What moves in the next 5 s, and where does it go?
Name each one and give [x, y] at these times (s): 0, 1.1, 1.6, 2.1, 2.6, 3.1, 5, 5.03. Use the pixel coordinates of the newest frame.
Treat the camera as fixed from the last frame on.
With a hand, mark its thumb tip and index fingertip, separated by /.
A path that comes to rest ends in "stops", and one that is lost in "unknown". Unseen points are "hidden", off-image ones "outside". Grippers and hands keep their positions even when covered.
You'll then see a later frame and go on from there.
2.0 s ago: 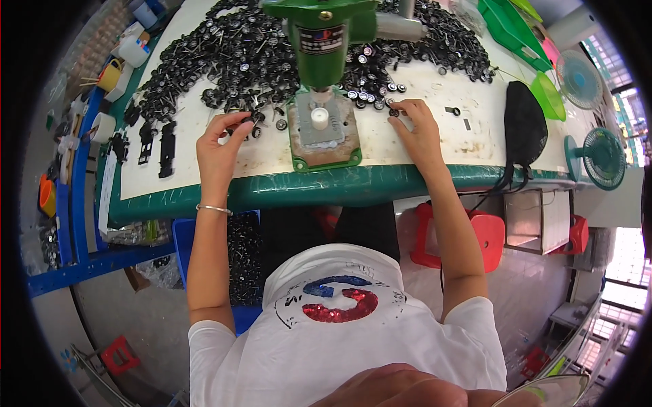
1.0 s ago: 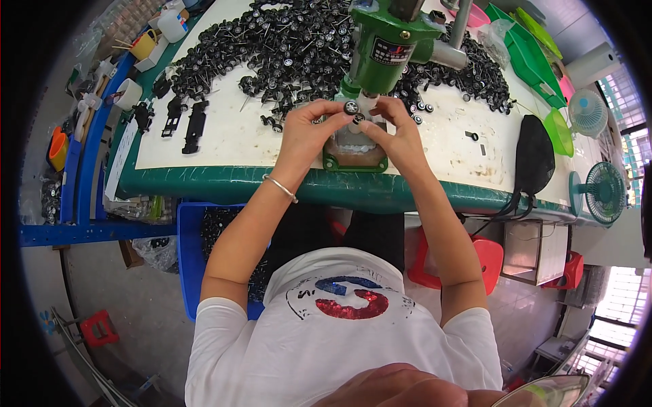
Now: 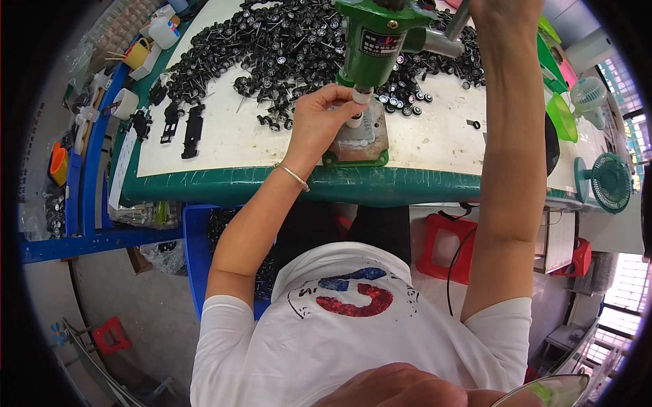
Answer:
metal press lever: [461, 15] [452, 7] [448, 14] [448, 14] [448, 14] [448, 14] [482, 29] [481, 26]
black toy wheel-and-axle bunch: [360, 104] hidden [289, 111] [289, 128] [304, 119] [284, 102] [338, 109] [337, 108]
small black toy wheel: hidden hidden hidden [420, 111] [378, 109] [354, 113] hidden hidden
toy wheel on metal axle: hidden [313, 119] [313, 119] [313, 119] [313, 107] [310, 101] hidden hidden
left hand: [362, 105]/[360, 98] [314, 95]/[312, 88] [284, 117]/[288, 95] [303, 120]/[294, 113] [302, 122]/[310, 114] [307, 102]/[308, 97] [361, 108]/[361, 93] [363, 107]/[363, 93]

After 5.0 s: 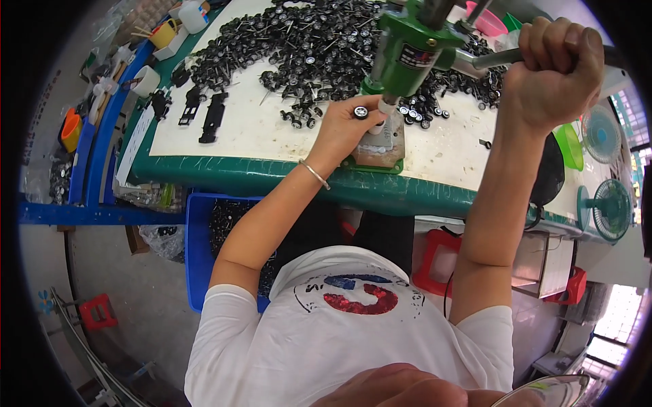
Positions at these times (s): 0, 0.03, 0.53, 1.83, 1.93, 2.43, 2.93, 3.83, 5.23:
metal press lever: [509, 56] [508, 53] [480, 23] [478, 34] [478, 34] [478, 34] [478, 34] [490, 36] [498, 46]
black toy wheel-and-axle bunch: [361, 113] [360, 112] [300, 97] [323, 100] [330, 101] [339, 106] [356, 107] [363, 107] [361, 108]
small black toy wheel: hidden hidden hidden [418, 118] [398, 111] [374, 119] stops
left hand: [383, 114]/[384, 100] [385, 114]/[386, 101] [319, 96]/[319, 92] [343, 104]/[343, 101] [350, 106]/[350, 103] [357, 110]/[356, 106] [377, 115]/[374, 107] [383, 114]/[382, 104] [380, 114]/[380, 106]

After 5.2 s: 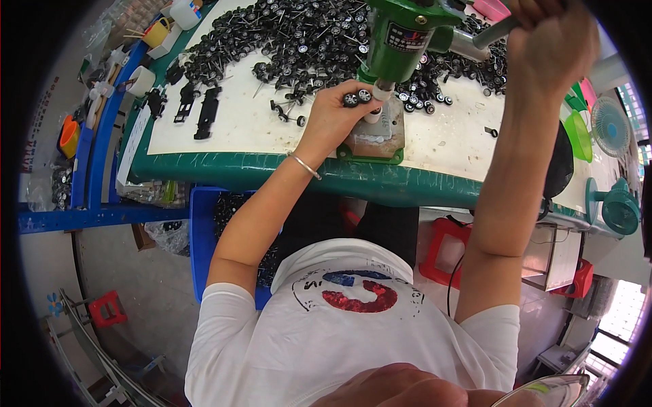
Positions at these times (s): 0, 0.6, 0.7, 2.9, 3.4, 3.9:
metal press lever: [501, 27] [487, 17] [477, 17] [486, 22] [518, 44] [487, 1]
black toy wheel-and-axle bunch: [358, 98] [295, 122] [294, 122] [349, 90] [352, 95] [356, 89]
left hand: [377, 103]/[377, 95] [296, 126]/[299, 115] [298, 123]/[301, 113] [380, 101]/[375, 96] [380, 105]/[376, 100] [379, 99]/[377, 88]

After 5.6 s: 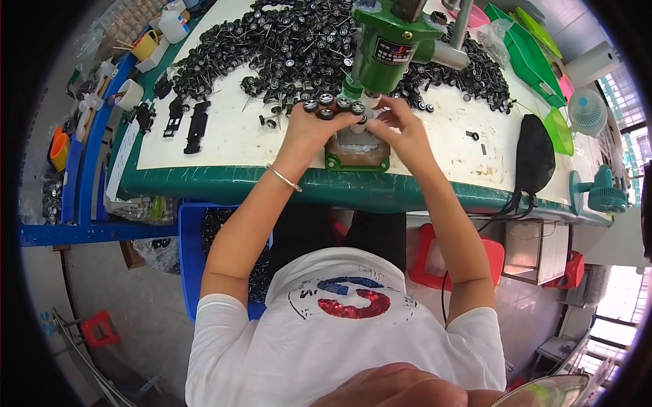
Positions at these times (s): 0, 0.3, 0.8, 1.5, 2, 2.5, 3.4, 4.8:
metal press lever: [463, 20] [463, 20] [460, 25] [478, 36] [478, 36] [473, 15] [461, 23] [462, 25]
black toy wheel-and-axle bunch: [328, 105] [337, 100] [337, 98] [338, 103] [338, 104] [273, 107] [299, 111] [338, 99]
small black toy wheel: hidden hidden hidden hidden hidden hidden [401, 116] [361, 121]
left hand: [358, 117]/[348, 105] [369, 114]/[359, 102] [368, 114]/[363, 101] [367, 116]/[362, 107] [366, 115]/[363, 106] [294, 113]/[291, 109] [317, 101]/[322, 91] [369, 111]/[361, 101]
right hand: [373, 123]/[374, 101] [437, 73]/[431, 62] outside unknown

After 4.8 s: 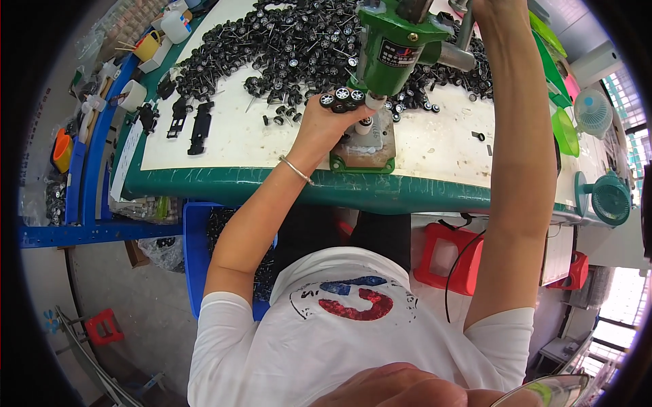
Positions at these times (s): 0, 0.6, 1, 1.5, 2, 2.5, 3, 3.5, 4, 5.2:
metal press lever: [468, 23] [484, 36] [495, 47] [471, 14] [481, 14] [464, 23] [464, 23] [464, 23] [464, 23] [476, 36]
black toy wheel-and-axle bunch: [342, 100] [342, 102] [342, 104] [271, 126] hidden hidden hidden hidden hidden hidden
toy wheel on metal axle: hidden hidden hidden hidden [315, 121] [318, 120] [319, 102] [340, 106] [351, 99] [369, 110]
small black toy wheel: hidden hidden hidden hidden hidden [396, 116] [385, 111] [364, 119] stops
left hand: [373, 112]/[366, 101] [370, 114]/[365, 104] [373, 114]/[366, 105] [292, 126]/[288, 129] [199, 201]/[193, 180] [314, 123]/[312, 118] [314, 101]/[316, 102] [329, 104]/[330, 100] [349, 109]/[348, 103] [372, 113]/[372, 107]

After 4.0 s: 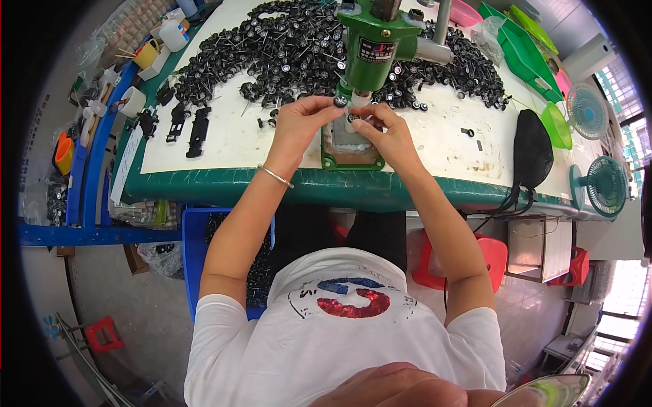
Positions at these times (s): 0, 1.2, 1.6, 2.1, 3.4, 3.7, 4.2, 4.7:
metal press lever: [443, 20] [446, 30] [445, 32] [443, 36] [442, 21] stops
toy wheel on metal axle: [340, 102] [358, 111] [356, 110] [356, 114] [286, 112] [268, 88] [276, 101] [295, 111]
small black toy wheel: hidden [393, 121] [393, 121] [393, 121] [393, 121] [392, 122] [395, 121] [352, 119]
toy wheel on metal axle: hidden hidden hidden hidden hidden hidden [289, 92] [323, 107]
left hand: [338, 111]/[337, 104] [360, 113]/[360, 107] [358, 113]/[358, 108] [358, 115]/[357, 108] [295, 118]/[291, 114] [295, 95]/[292, 97] [282, 86]/[293, 86] [324, 115]/[326, 112]

